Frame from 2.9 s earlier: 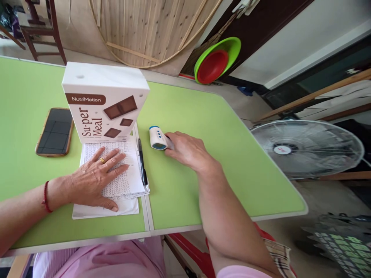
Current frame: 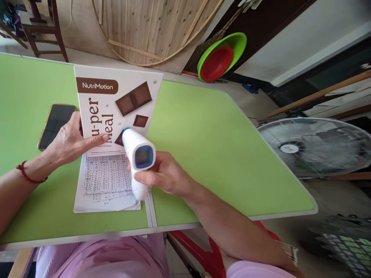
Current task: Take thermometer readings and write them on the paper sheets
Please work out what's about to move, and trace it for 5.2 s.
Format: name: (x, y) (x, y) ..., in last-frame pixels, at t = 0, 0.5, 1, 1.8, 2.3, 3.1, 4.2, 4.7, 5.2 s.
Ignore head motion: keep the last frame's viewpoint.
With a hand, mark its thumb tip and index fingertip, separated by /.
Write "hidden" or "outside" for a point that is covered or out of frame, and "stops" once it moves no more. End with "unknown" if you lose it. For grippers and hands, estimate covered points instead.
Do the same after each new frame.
white and blue infrared thermometer: (139, 162) (177, 135) stops
white NutriMotion Super Meal box: (115, 110) (106, 95) (111, 96) stops
black pen: (145, 158) (145, 158) (145, 158) (159, 149) (164, 145) (158, 148) stops
left hand: (110, 136)/(96, 121) (113, 128)/(96, 113) (98, 127)/(84, 103) (117, 199)/(127, 165) stops
right hand: (131, 177)/(133, 171) (181, 143)/(178, 137) (187, 137)/(174, 128) (167, 149)/(163, 150) (138, 148)/(142, 147) (135, 146)/(139, 151) stops

